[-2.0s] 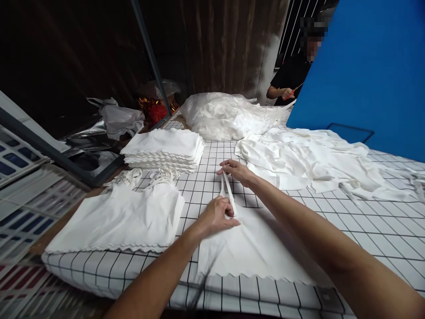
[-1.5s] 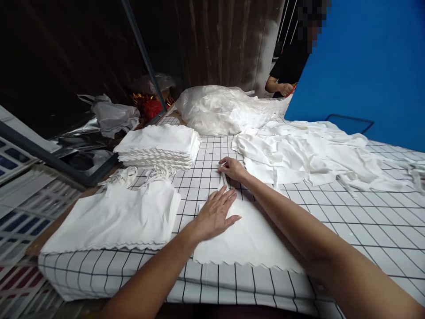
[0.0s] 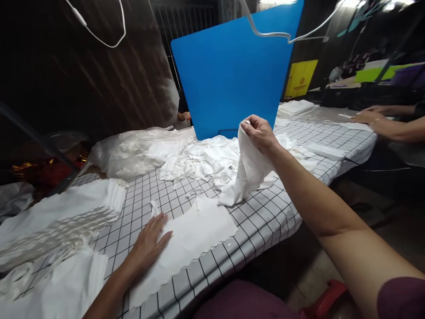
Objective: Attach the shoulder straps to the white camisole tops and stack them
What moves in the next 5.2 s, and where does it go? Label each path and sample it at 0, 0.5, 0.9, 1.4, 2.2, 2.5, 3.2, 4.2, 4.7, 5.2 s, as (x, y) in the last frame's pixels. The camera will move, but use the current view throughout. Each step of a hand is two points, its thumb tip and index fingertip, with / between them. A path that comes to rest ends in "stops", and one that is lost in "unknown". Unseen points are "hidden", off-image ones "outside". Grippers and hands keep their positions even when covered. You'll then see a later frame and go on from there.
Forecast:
white scalloped camisole top: (247, 168) (232, 184) (205, 204) (191, 214) (194, 226) (190, 231) (189, 240) (189, 266) (193, 221) (193, 222)
left hand: (169, 231)/(169, 215) (230, 171)/(225, 170) (168, 182)/(176, 183) (160, 203)/(165, 205) (159, 228)/(162, 226) (153, 239)/(155, 235) (138, 254)/(137, 253) (149, 280)/(148, 269) (160, 237)/(154, 234) (169, 243)/(166, 247)
right hand: (241, 120)/(244, 125) (218, 120)/(223, 127) (212, 162)/(214, 162) (208, 171)/(212, 174) outside/(195, 318) (223, 230)/(223, 229) (233, 245)/(227, 244) (227, 241)/(225, 246) (215, 215)/(216, 210) (214, 220)/(212, 220)

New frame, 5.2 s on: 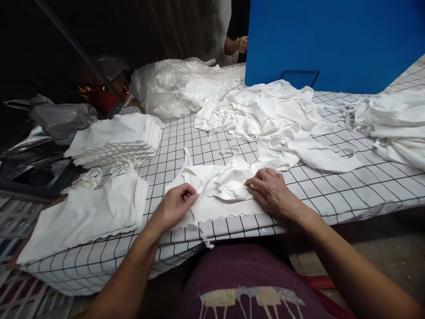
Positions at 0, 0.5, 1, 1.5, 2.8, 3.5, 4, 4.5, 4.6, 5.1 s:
white scalloped camisole top: (226, 182) (219, 181) (205, 199) (193, 218) (188, 230) (220, 190) (229, 185) (202, 144) (182, 126) (191, 166)
left hand: (199, 195)/(195, 197) (164, 152)/(162, 155) (178, 184)/(185, 192) (180, 210)/(178, 209) (150, 211)/(162, 205) (201, 200)/(201, 194) (234, 199)/(232, 202) (165, 45)/(168, 56) outside (63, 91)/(51, 91)
right hand: (250, 187)/(245, 185) (241, 181)/(243, 162) (222, 199)/(219, 199) (214, 244)/(209, 236) (193, 208)/(189, 199) (249, 153)/(247, 152) (253, 155)/(254, 154) (227, 170)/(226, 163) (230, 176)/(231, 176) (293, 162)/(280, 156)

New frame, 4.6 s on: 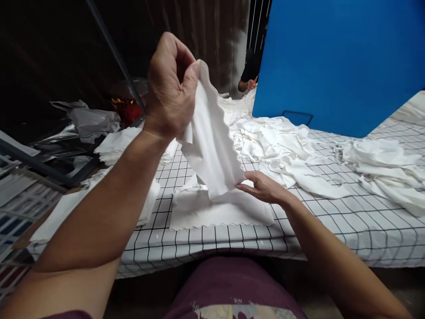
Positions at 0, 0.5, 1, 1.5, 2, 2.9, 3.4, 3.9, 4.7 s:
white scalloped camisole top: (211, 142) (214, 169) (212, 235) (219, 219) (227, 216) (191, 159) (200, 99) (210, 131) (223, 196)
left hand: (195, 64)/(191, 67) (148, 111)/(141, 111) (115, 208)/(120, 199) (183, 194)/(172, 188) (186, 195)/(178, 190) (185, 106)/(188, 119) unknown
right hand: (237, 185)/(237, 186) (287, 175)/(278, 172) (338, 207)/(325, 193) (263, 195)/(269, 192) (265, 194)/(265, 188) (221, 180)/(213, 179) (248, 88)/(242, 90) (256, 167)/(253, 170) (277, 215)/(268, 211)

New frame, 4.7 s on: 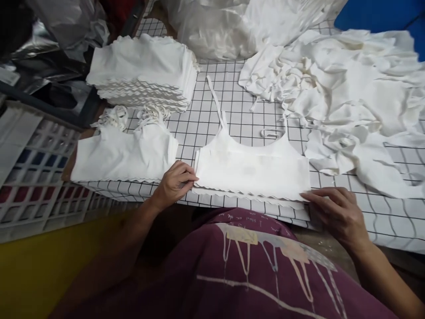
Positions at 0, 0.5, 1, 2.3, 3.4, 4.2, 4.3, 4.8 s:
white scalloped camisole top: (252, 170) (251, 173) (242, 174) (245, 169) (251, 165) (251, 170) (250, 171) (245, 175)
left hand: (193, 180)/(199, 181) (190, 185)/(196, 187) (187, 187)/(198, 185) (293, 168)/(301, 157) (303, 132)/(300, 137) (290, 139)/(290, 131) (285, 146)/(288, 140) (272, 164)/(269, 162)
right hand: (309, 200)/(300, 195) (303, 205)/(296, 196) (308, 210)/(301, 202) (289, 105)/(293, 109) (303, 121)/(291, 113) (291, 136)/(291, 142) (291, 139)/(291, 145) (283, 155)/(284, 159)

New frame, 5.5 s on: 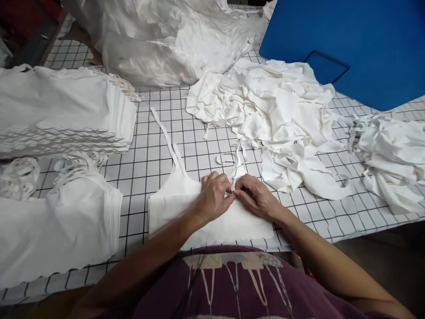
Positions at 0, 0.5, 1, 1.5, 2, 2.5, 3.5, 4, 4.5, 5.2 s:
white scalloped camisole top: (211, 217) (211, 215) (212, 213) (213, 215) (217, 213) (201, 218) (196, 230) (196, 228) (199, 222) (205, 221)
left hand: (236, 194)/(230, 197) (239, 196)/(232, 196) (238, 194)/(241, 173) (242, 195)/(240, 176) (238, 198)/(235, 176) (192, 190)/(193, 172) (180, 181)/(188, 179) (188, 183)/(190, 186) (186, 177)/(187, 179) (187, 200)/(185, 194)
right hand: (237, 192)/(239, 195) (243, 162)/(243, 156) (229, 138)/(230, 138) (221, 160)/(225, 157) (226, 147)/(235, 148) (163, 129)/(170, 129) (184, 169)/(169, 165) (189, 166)/(175, 164) (177, 173)/(187, 181) (181, 185)/(192, 186)

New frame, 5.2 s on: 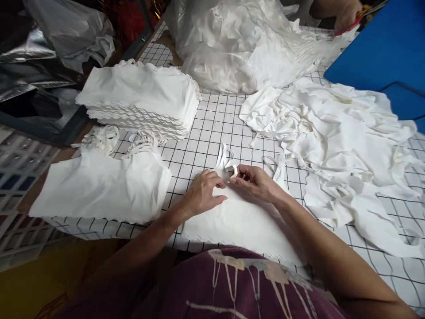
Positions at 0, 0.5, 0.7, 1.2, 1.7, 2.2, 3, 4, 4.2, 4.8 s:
white scalloped camisole top: (239, 222) (239, 223) (240, 222) (239, 223) (238, 223) (239, 224) (240, 224) (259, 233) stops
white camisole top: (355, 211) (355, 211) (355, 211) (355, 211) (355, 211) (355, 211) (355, 211) (355, 211) (339, 207) (343, 209)
left hand: (226, 196)/(225, 190) (225, 194)/(221, 197) (225, 195)/(221, 197) (224, 194)/(219, 196) (225, 195)/(221, 197) (227, 197)/(222, 197) (226, 197)/(221, 195) (223, 203)/(226, 189) (226, 187)/(225, 177) (330, 211)/(328, 209)
right hand: (230, 180)/(237, 185) (226, 190)/(235, 196) (226, 191)/(236, 197) (225, 190)/(234, 196) (226, 192)/(235, 198) (233, 193)/(238, 197) (224, 182)/(229, 178) (313, 204)/(313, 201) (343, 193)/(347, 191) (359, 200)/(360, 204)

